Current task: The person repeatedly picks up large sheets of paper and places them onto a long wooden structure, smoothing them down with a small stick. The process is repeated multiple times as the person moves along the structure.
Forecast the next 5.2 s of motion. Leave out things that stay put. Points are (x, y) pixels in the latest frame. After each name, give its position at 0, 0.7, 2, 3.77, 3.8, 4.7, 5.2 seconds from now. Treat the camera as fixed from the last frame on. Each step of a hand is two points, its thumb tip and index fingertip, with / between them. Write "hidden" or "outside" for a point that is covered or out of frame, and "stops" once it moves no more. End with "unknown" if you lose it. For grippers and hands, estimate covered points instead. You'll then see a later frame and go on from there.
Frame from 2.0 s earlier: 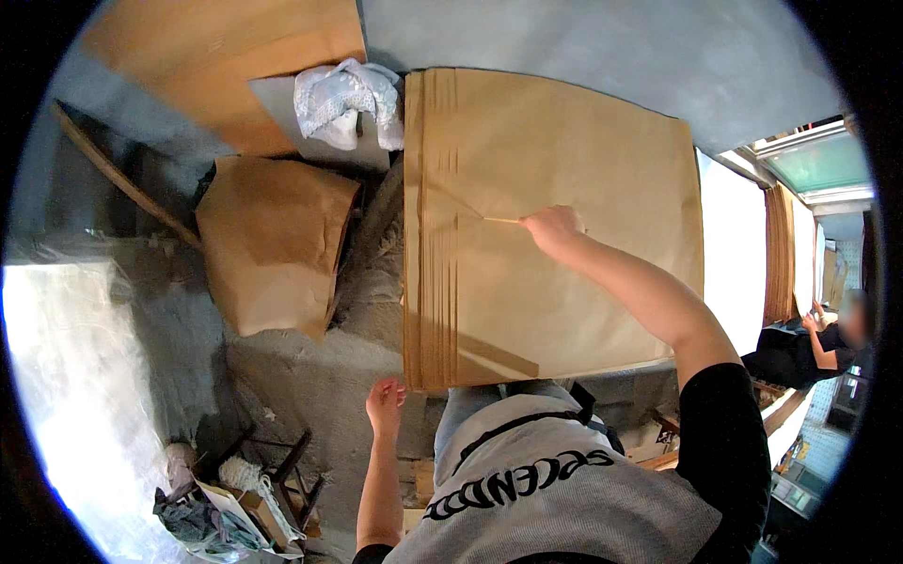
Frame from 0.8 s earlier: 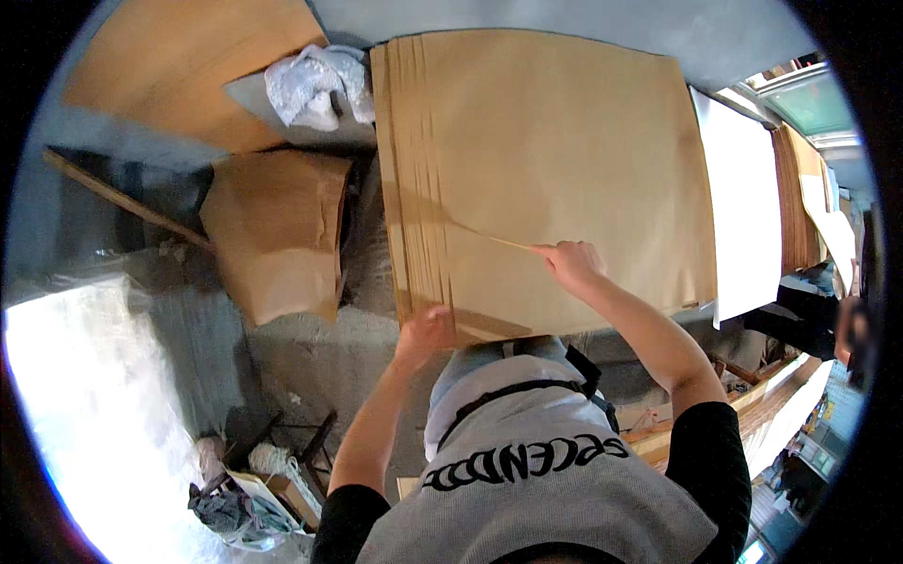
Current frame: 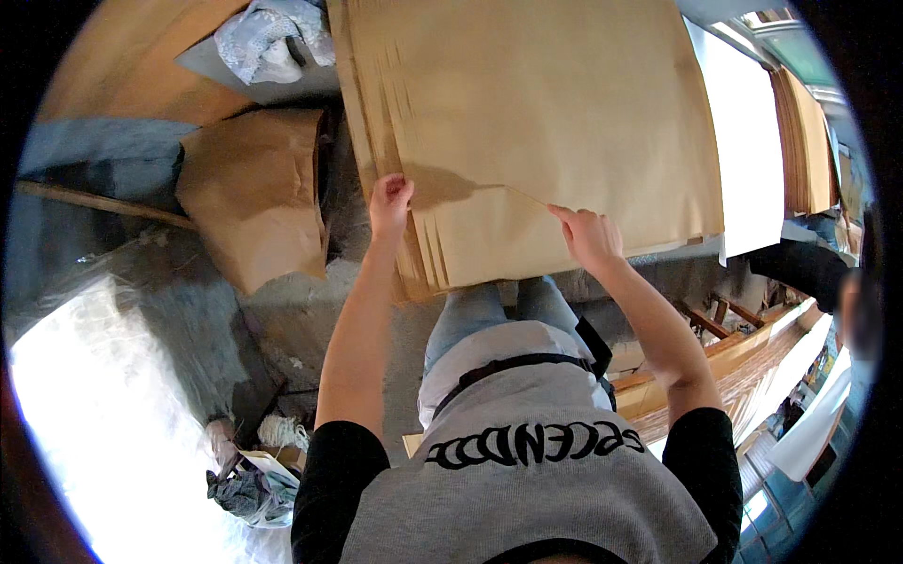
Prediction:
thin wooden stick: (545, 204) (601, 258) (682, 216) (713, 247) (711, 248) (718, 251) (791, 222)
batch of brown paper sheets: (543, 130) (573, 138) (574, 123) (570, 132) (569, 133) (576, 130) (564, 123)
large white paper sheet: (746, 141) (746, 141) (746, 141) (741, 166) (741, 167) (742, 161) (753, 149)
left hand: (411, 182)/(404, 179) (531, 240)/(534, 241) (519, 230)/(523, 240) (497, 262)/(499, 269) (495, 262)/(498, 270) (506, 261)/(508, 271) (507, 263)/(507, 270)
right hand: (570, 224)/(556, 209) (608, 284)/(602, 284) (666, 221)/(666, 231) (710, 261)/(711, 258) (709, 261)/(710, 257) (712, 256)/(714, 261) (784, 212)/(778, 215)

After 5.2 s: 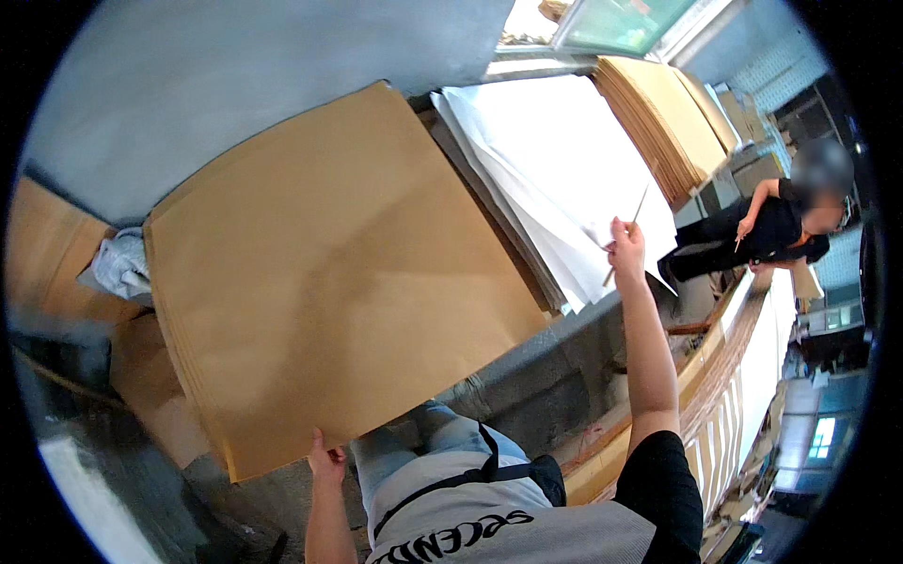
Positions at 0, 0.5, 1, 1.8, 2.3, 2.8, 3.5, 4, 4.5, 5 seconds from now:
thin wooden stick: (632, 224) (254, 375) (286, 494) (560, 366) (573, 297) (570, 292) (572, 293) (570, 291) (566, 296) (540, 319)
batch of brown paper sheets: (332, 282) (235, 315) (210, 361) (214, 400) (217, 391) (224, 395) (223, 394) (222, 395) (223, 403) (197, 382)
large white paper sheet: (557, 176) (303, 275) (243, 352) (325, 318) (311, 327) (321, 331) (318, 329) (317, 331) (319, 342) (323, 323)
left hand: (314, 429)/(323, 434) (332, 422)/(343, 424) (333, 428)/(343, 428) (305, 432)/(283, 418) (301, 455)/(292, 464) (284, 460)/(290, 466) (283, 456)/(285, 465) (285, 460)/(291, 464) (285, 463)/(291, 464) (281, 471)/(284, 471)
right hand: (614, 221)/(611, 229) (265, 399)/(275, 395) (302, 485)/(321, 486) (554, 344)/(550, 351) (560, 301)/(564, 309) (559, 294)/(562, 302) (562, 295)/(561, 301) (561, 295)/(561, 301) (557, 298)/(560, 307) (565, 315)/(562, 324)

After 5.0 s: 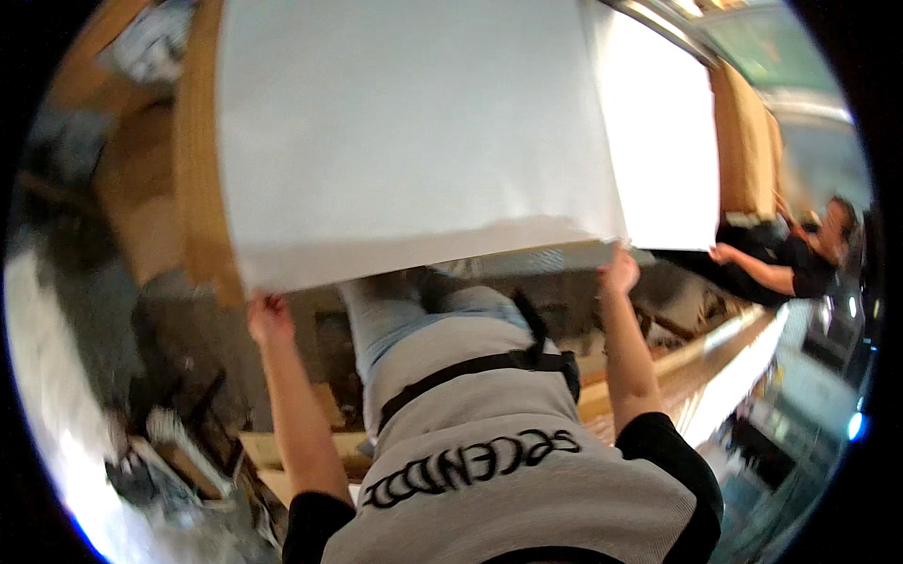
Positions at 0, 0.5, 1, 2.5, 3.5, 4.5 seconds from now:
thin wooden stick: (595, 236) (562, 243) (561, 252) outside (313, 460) (311, 465)
batch of brown paper sheets: (206, 155) (218, 141) (238, 114) outside (551, 532) (567, 514)
large white paper sheet: (416, 120) (426, 126) (432, 120) hidden (450, 515) (469, 508)
left hand: (258, 291)/(262, 292) (237, 293)/(245, 296) (265, 274)/(279, 278) unknown
right hand: (617, 246)/(608, 253) (549, 245)/(538, 255) (546, 245)/(535, 258) unknown

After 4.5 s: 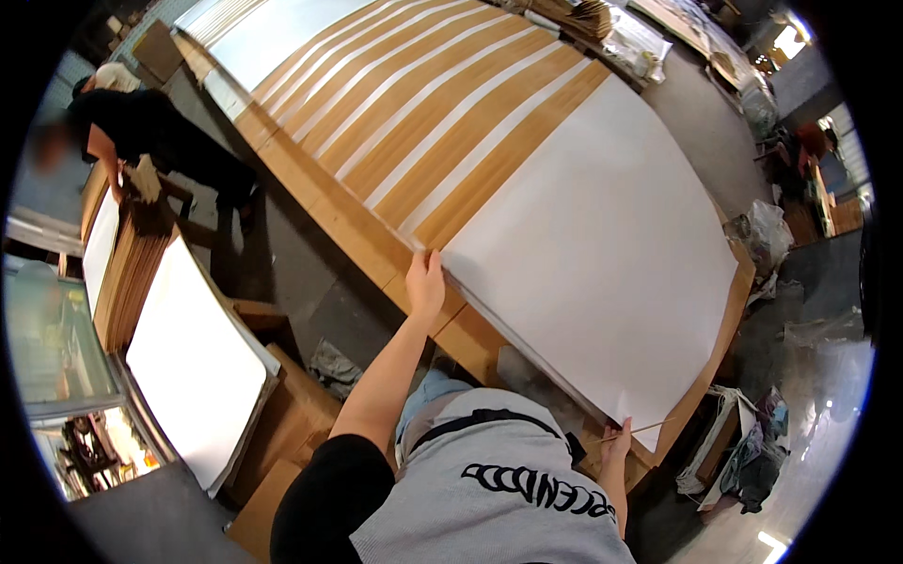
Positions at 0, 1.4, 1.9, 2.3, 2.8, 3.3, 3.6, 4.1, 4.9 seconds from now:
thin wooden stick: (631, 431) (635, 430) (626, 424) (617, 409) (523, 265) (473, 226) (470, 228) (469, 245) (480, 242)
batch of brown paper sheets: (515, 148) (536, 166) (541, 159) (539, 157) (508, 161) (512, 167) (513, 158) stops
large white paper sheet: (600, 254) (604, 274) (604, 275) (611, 265) (609, 250) (615, 250) (613, 247) (615, 254) (617, 255)
left hand: (435, 252)/(435, 257) (486, 311)/(498, 299) (481, 307)/(492, 296) (482, 308)/(493, 297) (473, 282)/(461, 295) (481, 292)/(479, 302) (480, 293)/(490, 294) (479, 281)/(490, 283) (454, 274)/(465, 279)
right hand: (631, 419)/(623, 416) (627, 420)/(618, 416) (614, 418)/(602, 417) (615, 423)/(609, 425) (548, 280)/(541, 265) (496, 240)/(480, 225) (497, 243)/(478, 227) (498, 258)/(480, 244) (496, 269)/(490, 249)

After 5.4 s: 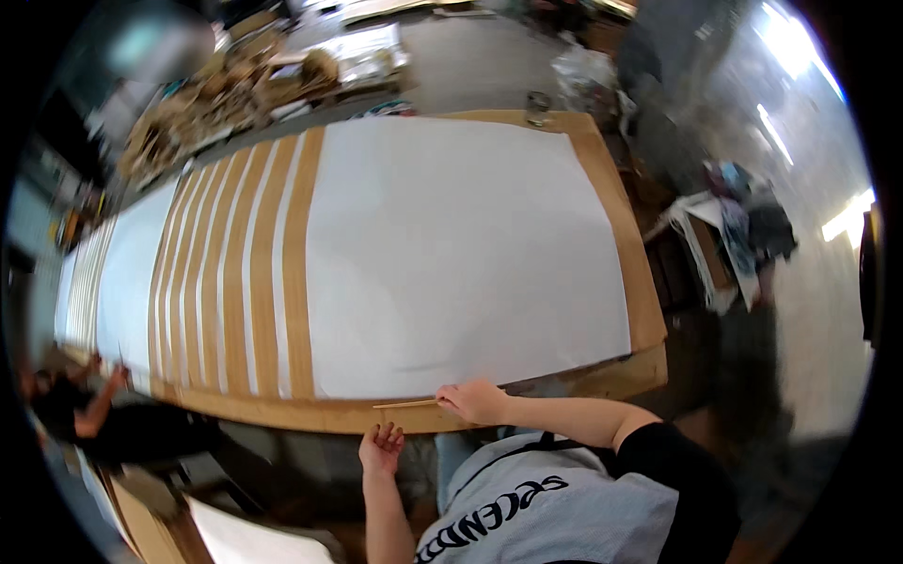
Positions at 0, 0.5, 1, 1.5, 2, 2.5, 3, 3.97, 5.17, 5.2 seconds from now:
thin wooden stick: (426, 403) (461, 431) outside outside outside outside outside outside outside outside
left hand: (376, 427)/(386, 423) (459, 511)/(461, 505) (558, 552)/(553, 549) (621, 535)/(616, 536) (635, 523)/(632, 525) (641, 510)/(638, 510) (644, 503)/(641, 503) (652, 503)/(649, 504) (638, 534)/(635, 535) (637, 537)/(634, 538)
right hand: (447, 405)/(447, 399) (471, 427)/(467, 420) outside outside outside outside outside outside outside outside

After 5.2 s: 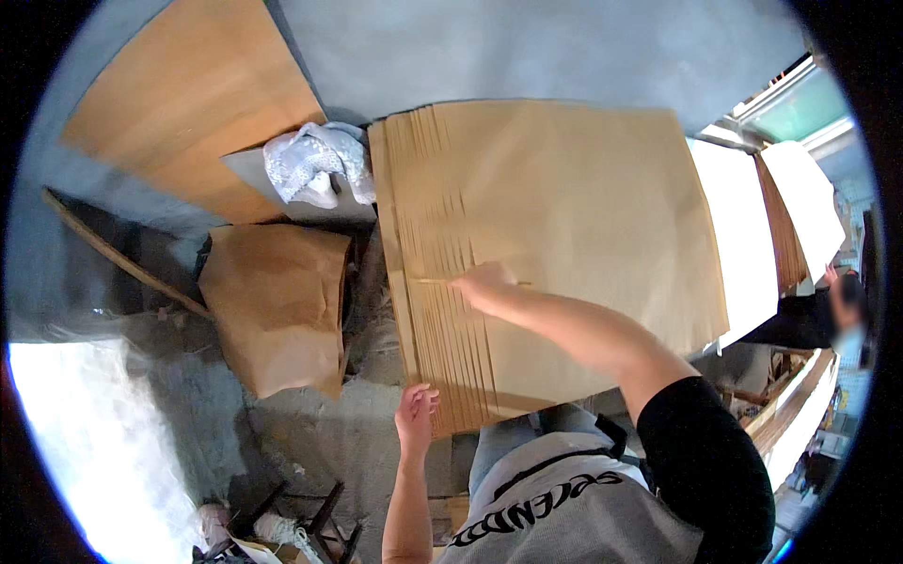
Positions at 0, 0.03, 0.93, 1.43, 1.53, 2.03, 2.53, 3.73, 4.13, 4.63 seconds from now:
thin wooden stick: (460, 282) (466, 278) (473, 297) (525, 295) (542, 289) (532, 281) (549, 301) (546, 303) (606, 310) (629, 388)
batch of brown paper sheets: (571, 254) (574, 257) (579, 251) (586, 259) (582, 259) (591, 257) (584, 251) (577, 256) (585, 281) (611, 287)
left hand: (418, 401)/(422, 396) (421, 399)/(425, 394) (442, 392)/(443, 387) (478, 346)/(473, 338) (475, 335)/(468, 329) (477, 317)/(465, 309) (498, 306)/(487, 314) (470, 313)/(465, 305) (484, 322)/(480, 327) (592, 405)/(588, 379)
right hand: (483, 286)/(468, 283) (488, 289)/(471, 283) (494, 301)/(478, 297) (529, 301)/(513, 290) (551, 298)/(536, 285) (540, 297)/(528, 282) (559, 313)/(550, 297) (549, 309)/(534, 294) (613, 321)/(609, 310) (631, 406)/(625, 405)

